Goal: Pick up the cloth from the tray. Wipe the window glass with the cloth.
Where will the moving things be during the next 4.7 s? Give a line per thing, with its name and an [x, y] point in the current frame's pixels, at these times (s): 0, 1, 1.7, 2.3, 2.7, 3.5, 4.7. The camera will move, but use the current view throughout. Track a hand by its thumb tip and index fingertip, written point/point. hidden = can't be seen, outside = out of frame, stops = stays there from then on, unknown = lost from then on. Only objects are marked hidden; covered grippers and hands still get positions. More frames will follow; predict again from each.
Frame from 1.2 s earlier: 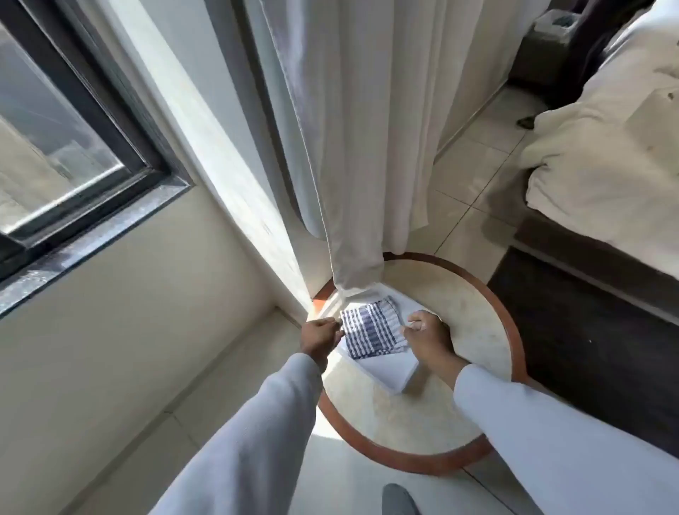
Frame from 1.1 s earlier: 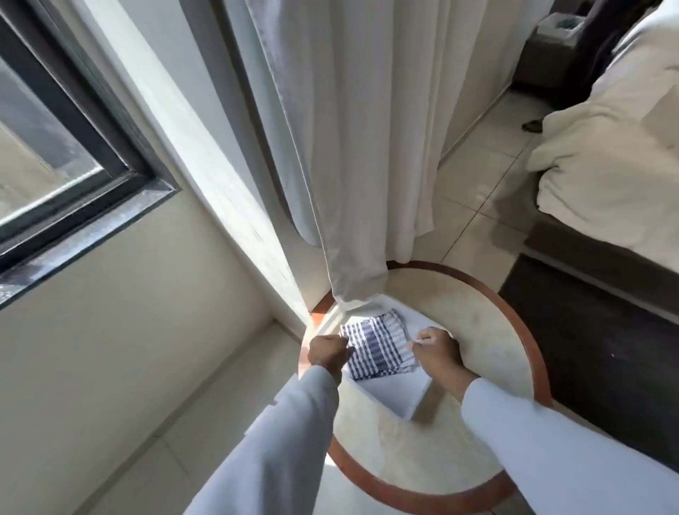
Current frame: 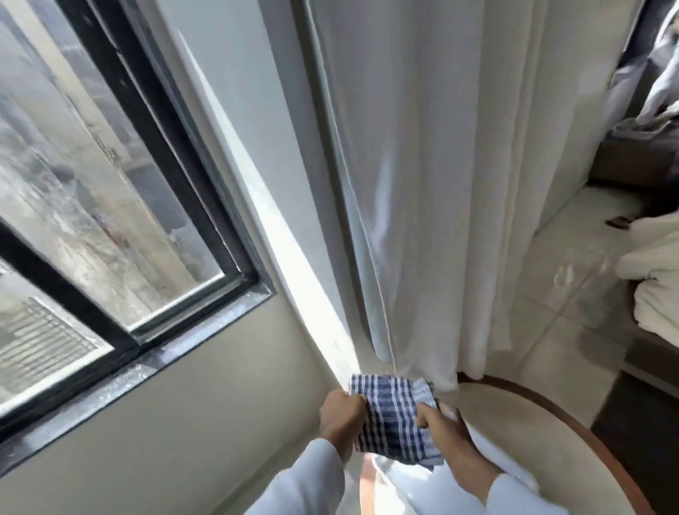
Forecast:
blue and white checked cloth: [394, 418] outside outside outside outside outside outside

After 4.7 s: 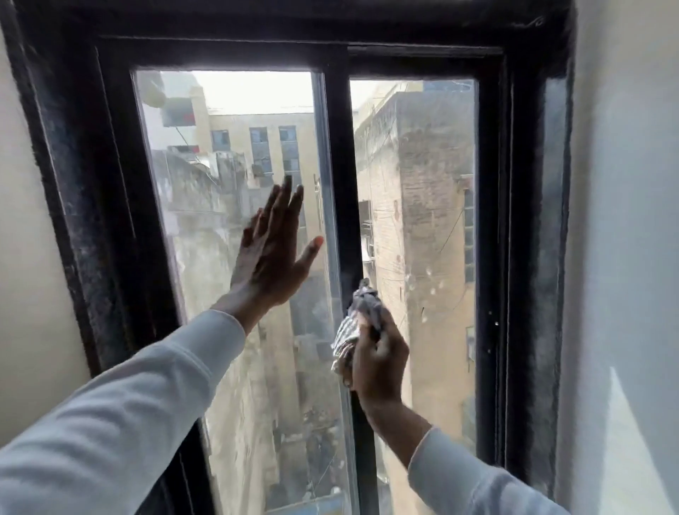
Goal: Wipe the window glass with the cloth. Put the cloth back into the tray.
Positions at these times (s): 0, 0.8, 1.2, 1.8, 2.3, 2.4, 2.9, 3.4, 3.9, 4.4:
blue and white checked cloth: [354, 327] [469, 270] [469, 245] [415, 297] [410, 286] [418, 272] [667, 420] outside outside outside
left hand: [317, 237]/[294, 182] [366, 223]/[347, 182] [369, 222]/[350, 181] [365, 222]/[346, 184] [368, 226]/[349, 183] [387, 228]/[359, 190] [579, 325]/[580, 347] outside outside outside
right hand: [365, 313]/[363, 299] [433, 272]/[457, 248] [435, 244]/[464, 224] [378, 306]/[399, 274] [410, 258]/[394, 285] [436, 238]/[403, 257] outside outside outside outside

